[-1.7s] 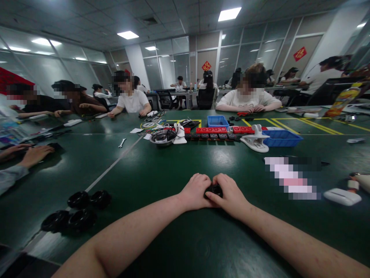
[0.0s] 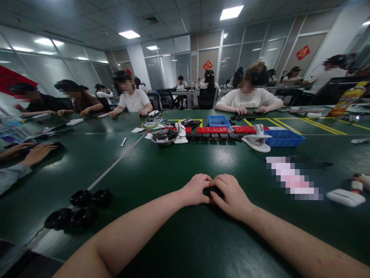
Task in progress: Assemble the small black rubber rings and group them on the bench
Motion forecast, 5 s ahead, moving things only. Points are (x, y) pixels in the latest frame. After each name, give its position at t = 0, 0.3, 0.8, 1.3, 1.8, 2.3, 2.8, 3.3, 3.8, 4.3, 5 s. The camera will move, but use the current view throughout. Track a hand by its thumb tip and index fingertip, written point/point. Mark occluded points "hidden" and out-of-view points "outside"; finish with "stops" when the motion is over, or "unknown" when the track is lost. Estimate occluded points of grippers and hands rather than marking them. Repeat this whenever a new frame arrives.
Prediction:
left hand: (215, 201)/(215, 193) (213, 205)/(216, 194) (222, 210)/(216, 190) (218, 205)/(215, 192) (216, 206)/(217, 190) (218, 203)/(214, 192) (214, 203)/(214, 193) (218, 210)/(221, 187) (220, 204)/(214, 192) (213, 201)/(215, 191) (218, 202)/(211, 188)
right hand: (213, 192)/(211, 190) (217, 206)/(211, 210) (208, 194)/(214, 189) (209, 192)/(215, 190) (212, 200)/(206, 197) (209, 192)/(215, 187) (214, 195)/(207, 191) (212, 198)/(209, 188) (208, 190)/(215, 186) (215, 194)/(209, 190) (210, 188)/(214, 184)

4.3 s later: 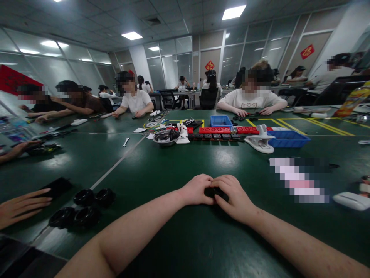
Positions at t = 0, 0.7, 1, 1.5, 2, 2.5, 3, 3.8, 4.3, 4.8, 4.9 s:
left hand: (216, 202)/(218, 192) (220, 203)/(213, 189) (219, 200)/(214, 190) (217, 203)/(216, 194) (224, 208)/(217, 188) (220, 203)/(217, 191) (218, 205)/(217, 191) (218, 203)/(217, 190) (220, 209)/(219, 187) (223, 205)/(217, 192) (222, 204)/(216, 193)
right hand: (218, 195)/(211, 191) (212, 189)/(217, 185) (213, 188)/(217, 186) (221, 198)/(214, 204) (213, 188)/(217, 186) (214, 190)/(216, 188) (220, 198)/(209, 194) (216, 191)/(213, 187) (218, 198)/(210, 189) (213, 189)/(216, 184) (213, 189)/(217, 186)

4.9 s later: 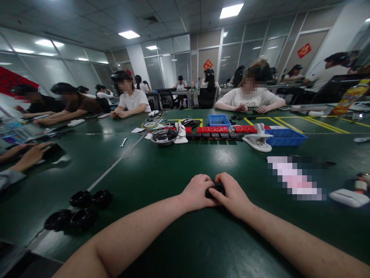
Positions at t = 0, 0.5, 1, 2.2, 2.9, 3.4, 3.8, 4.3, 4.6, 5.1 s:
black rubber ring: (219, 188) (219, 195) (219, 193) (216, 201) (219, 189) (213, 197) (218, 190) (217, 188) (216, 195) (218, 193)
left hand: (220, 204)/(214, 192) (214, 205)/(215, 194) (220, 212)/(219, 187) (215, 208)/(218, 193) (217, 202)/(213, 190) (215, 202)/(215, 194) (219, 207)/(217, 186) (217, 201)/(214, 189) (215, 204)/(215, 193) (217, 207)/(218, 184)
right hand: (211, 189)/(216, 185) (215, 194)/(209, 193) (214, 195)/(211, 188) (217, 201)/(208, 200) (210, 192)/(214, 188) (219, 199)/(209, 204) (212, 192)/(211, 184) (211, 190)/(213, 187) (216, 196)/(208, 194) (213, 198)/(208, 187)

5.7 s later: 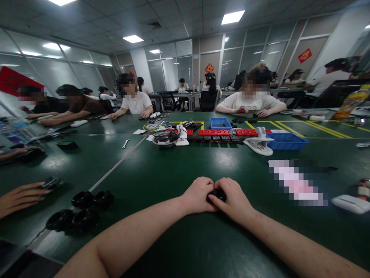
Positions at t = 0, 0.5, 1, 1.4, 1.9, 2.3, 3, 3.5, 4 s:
black rubber ring: (220, 194) (214, 203) (219, 193) (219, 195) (217, 204) (219, 194) (219, 199) (219, 195) (219, 193)
right hand: (212, 195)/(215, 192) (219, 204)/(212, 207) (209, 195)/(214, 190) (212, 196)/(215, 193) (220, 207)/(212, 209) (210, 196)/(213, 190) (218, 200)/(212, 199) (212, 197)/(212, 189) (211, 195)/(214, 191)

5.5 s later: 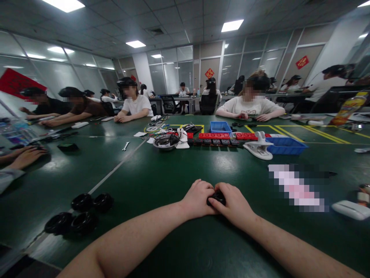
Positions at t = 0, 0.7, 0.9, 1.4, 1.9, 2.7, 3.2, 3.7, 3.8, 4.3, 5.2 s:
black rubber ring: (212, 199) (212, 195) (211, 194) (210, 194) (160, 183) (129, 188) (109, 192) stops
black rubber ring: (220, 197) (226, 183) (226, 187) (225, 187) (223, 190) (223, 191) (221, 191) (225, 192) (218, 190) (149, 173) (98, 173)
left hand: (220, 212)/(216, 199) (221, 206)/(215, 190) (221, 203)/(217, 191) (216, 202)/(215, 194) (162, 188)/(160, 182) (116, 190)/(111, 186) (150, 177)/(145, 171) (225, 201)/(224, 187) (218, 196)/(216, 186) (155, 176)/(145, 178) (106, 174)/(104, 170)
right hand: (211, 198)/(214, 194) (223, 184)/(223, 178) (226, 189)/(226, 184) (224, 190)/(220, 183) (222, 191)/(218, 185) (221, 193)/(217, 188) (219, 192)/(216, 186) (230, 175)/(224, 172) (229, 176)/(223, 173) (222, 181)/(218, 182) (221, 184)/(218, 179)

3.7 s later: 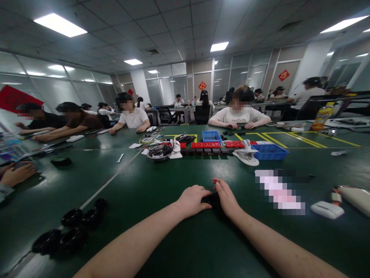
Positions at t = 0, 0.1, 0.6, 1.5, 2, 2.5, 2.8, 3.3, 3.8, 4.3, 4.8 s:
black rubber ring: (212, 199) (206, 198) (141, 185) (90, 187) (96, 194) (108, 194) (106, 190) (106, 195) (104, 197) (101, 198) (100, 196)
left hand: (212, 209)/(212, 195) (206, 204)/(205, 194) (147, 187)/(137, 190) (98, 187)/(96, 184) (102, 196)/(98, 193) (112, 199)/(108, 193) (112, 194)/(107, 189) (111, 198)/(106, 195) unknown
right hand: (216, 183)/(211, 180) (214, 183)/(210, 181) (208, 189)/(205, 190) (208, 192)/(206, 187) (208, 192)/(206, 187) (208, 193)/(206, 189) (208, 193)/(205, 189) (207, 193)/(205, 189) (207, 193)/(205, 190) (207, 194)/(205, 192) (206, 195)/(204, 193)

